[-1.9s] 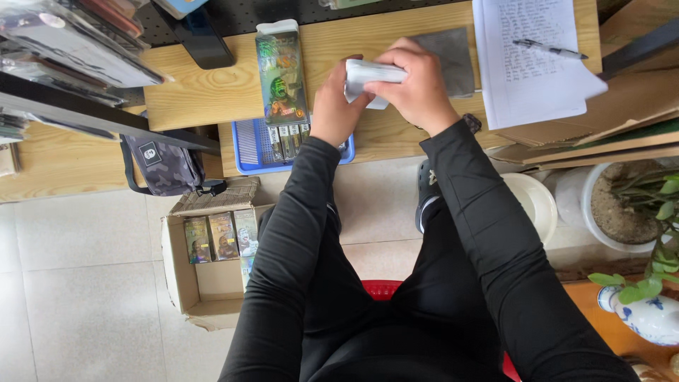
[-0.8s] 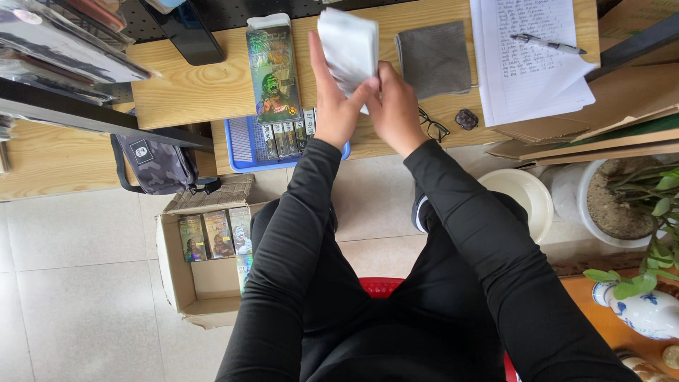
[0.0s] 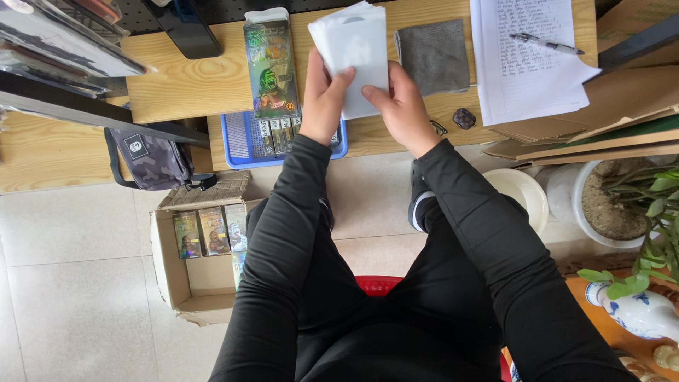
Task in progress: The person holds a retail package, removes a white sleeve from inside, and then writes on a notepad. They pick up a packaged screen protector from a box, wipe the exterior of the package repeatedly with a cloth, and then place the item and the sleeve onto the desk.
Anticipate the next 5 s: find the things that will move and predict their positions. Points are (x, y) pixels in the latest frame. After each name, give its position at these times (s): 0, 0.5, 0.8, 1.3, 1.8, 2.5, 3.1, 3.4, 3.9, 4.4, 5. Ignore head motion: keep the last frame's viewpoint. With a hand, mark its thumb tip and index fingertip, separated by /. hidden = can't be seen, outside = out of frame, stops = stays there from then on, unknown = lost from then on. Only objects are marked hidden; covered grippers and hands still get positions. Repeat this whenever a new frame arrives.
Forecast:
stack of white sleeves: (353, 59) (365, 59) (357, 62) (362, 49) (354, 59) (347, 65) (349, 67) (344, 67) (366, 61) stops
single white sleeve: hidden hidden hidden hidden hidden hidden (364, 63) (375, 64) (342, 105) (343, 122) (344, 114)
left hand: (349, 70)/(341, 49) (358, 77)/(350, 52) (350, 82)/(345, 53) (353, 67)/(345, 46) (349, 76)/(339, 62) (348, 86)/(319, 55) (354, 93)/(332, 63) (350, 92)/(329, 61) (303, 79)/(365, 65) (297, 93)/(379, 98) (326, 106)/(366, 85)
right hand: (365, 89)/(366, 70) (373, 77)/(373, 61) (372, 80)/(372, 63) (372, 73)/(371, 56) (365, 83)/(367, 72) (355, 85)/(362, 85) (371, 87)/(378, 82) (391, 78)/(393, 85) (363, 119)/(369, 139) (343, 138)/(348, 160) (362, 123)/(360, 123)

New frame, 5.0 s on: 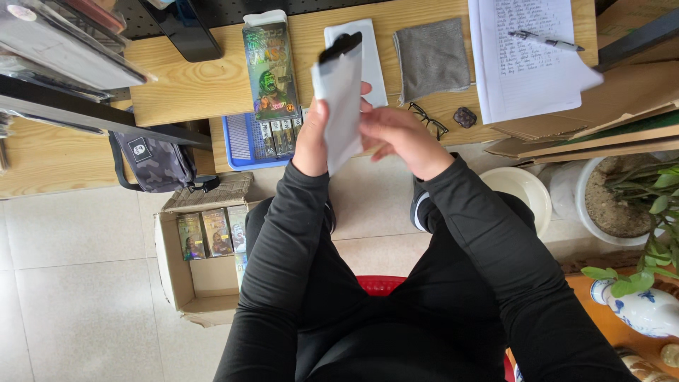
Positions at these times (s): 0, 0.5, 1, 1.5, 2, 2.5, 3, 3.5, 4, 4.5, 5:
single white sleeve: (342, 111) (374, 108) (405, 159) (398, 162) (404, 180) (392, 187) (373, 146) (347, 134) (314, 121) (320, 127) (335, 127)
black screen protector with gorilla print: (344, 90) (383, 96) (408, 136) (405, 131) (461, 82) (403, 124) (379, 144) (365, 135) (331, 117) (341, 124) (352, 124)
left hand: (323, 104)/(363, 82) (395, 126)/(359, 78) (383, 140)/(408, 128) (379, 126)/(433, 124) (401, 147)/(444, 158) (371, 114)/(434, 131) (347, 107)/(406, 106) (329, 101)/(381, 96) (288, 86)/(323, 75) (303, 90)/(333, 80) (319, 90)/(363, 86)
right hand: (360, 120)/(358, 120) (410, 74)/(412, 85) (416, 81)/(415, 87) (438, 67)/(399, 56) (525, 19)/(483, 18) (435, 43)/(397, 62) (422, 82)/(388, 58) (387, 136)/(365, 83) (347, 196)/(320, 155) (354, 179)/(329, 137) (373, 158)/(363, 100)

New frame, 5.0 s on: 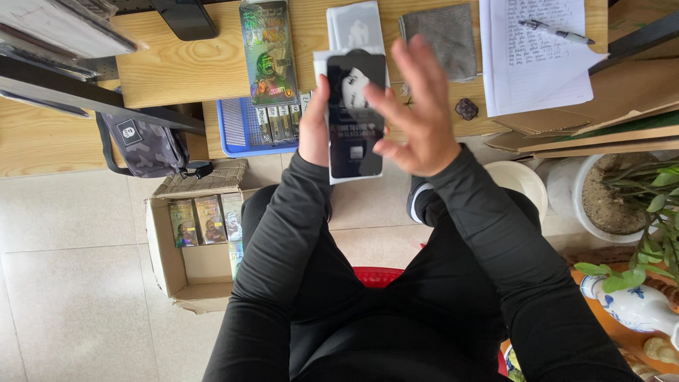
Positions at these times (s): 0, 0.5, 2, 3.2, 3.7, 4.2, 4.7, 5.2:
single white sleeve: (337, 117) (329, 117) (360, 99) (315, 93) (290, 89) (309, 95) (301, 98) (310, 97)
black screen protector with gorilla print: (355, 115) (349, 115) (378, 136) (343, 106) (296, 87) (315, 91) (302, 94) (317, 93)
left hand: (322, 77)/(368, 74) (315, 78)/(359, 71) (363, 98)/(390, 84) (300, 77)/(356, 67) (250, 64)/(301, 36) (263, 67)/(281, 31) (249, 68)/(273, 29) (265, 66)/(285, 31)
right hand: (378, 152)/(369, 89) (358, 162)/(333, 116) (386, 140)/(365, 84) (390, 136)/(369, 76) (374, 167)/(341, 120) (362, 193)/(327, 148) (382, 178)/(354, 127) (365, 198)/(333, 154)

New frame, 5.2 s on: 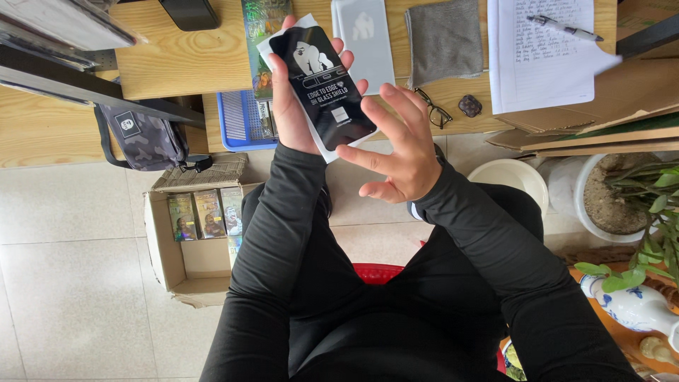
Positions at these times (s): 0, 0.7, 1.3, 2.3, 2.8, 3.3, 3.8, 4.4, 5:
single white sleeve: (314, 90) (347, 114) (371, 101) (360, 95) (360, 93) (359, 96) (360, 96) (365, 96) (347, 118)
black screen protector with gorilla print: (321, 87) (372, 113) (383, 117) (425, 113) (420, 109) (417, 111) (418, 110) (407, 104) (364, 99)
left hand: (269, 57)/(290, 21) (352, 95)/(364, 44) (410, 127)/(378, 49) (383, 96)/(363, 47) (381, 88)/(366, 49) (377, 85)/(361, 51) (377, 86)/(362, 54) (391, 100)/(366, 51) (332, 87)/(392, 79)
right hand: (370, 195)/(337, 149) (383, 158)/(353, 115) (398, 99)/(409, 37) (473, 58)/(422, 44) (467, 51)/(414, 37) (462, 61)/(414, 40) (462, 59)/(414, 37) (434, 70)/(417, 31) (421, 80)/(404, 39)

